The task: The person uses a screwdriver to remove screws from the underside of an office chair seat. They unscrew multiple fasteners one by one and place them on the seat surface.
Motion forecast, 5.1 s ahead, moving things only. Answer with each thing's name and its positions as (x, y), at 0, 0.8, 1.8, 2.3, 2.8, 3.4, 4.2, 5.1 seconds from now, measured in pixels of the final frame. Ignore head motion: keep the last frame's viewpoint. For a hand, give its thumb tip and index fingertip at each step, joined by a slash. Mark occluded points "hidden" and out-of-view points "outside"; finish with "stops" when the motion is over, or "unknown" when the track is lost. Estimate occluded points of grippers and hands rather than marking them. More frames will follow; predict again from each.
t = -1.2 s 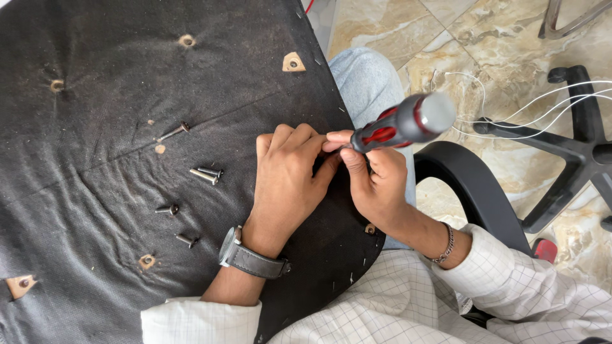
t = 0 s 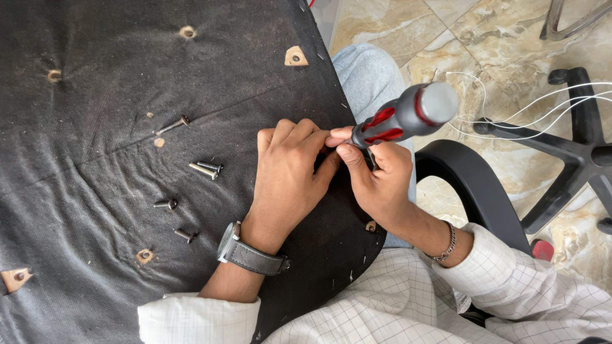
grey and red screwdriver: (396, 119) (375, 114) (387, 117) (385, 141) (375, 143) (367, 157) (381, 121) (393, 130)
right hand: (341, 144)/(336, 134) (339, 145)/(336, 136) (338, 144)/(336, 136) (333, 148)/(334, 140) (333, 147)/(334, 141) (329, 155)/(338, 145) (343, 142)/(337, 136) (337, 144)/(343, 139)

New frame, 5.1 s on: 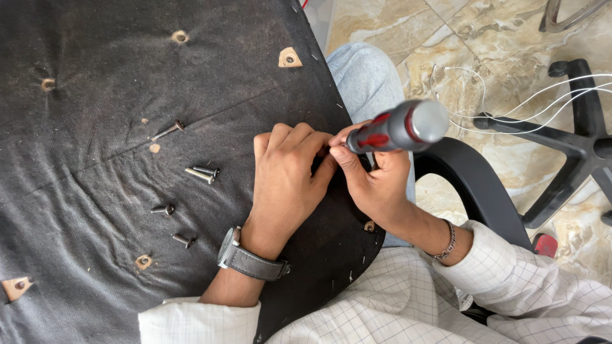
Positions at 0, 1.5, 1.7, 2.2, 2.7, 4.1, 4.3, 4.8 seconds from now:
grey and red screwdriver: (388, 131) (391, 128) (385, 105) (375, 115) (370, 112) (393, 120) (387, 130) (373, 131)

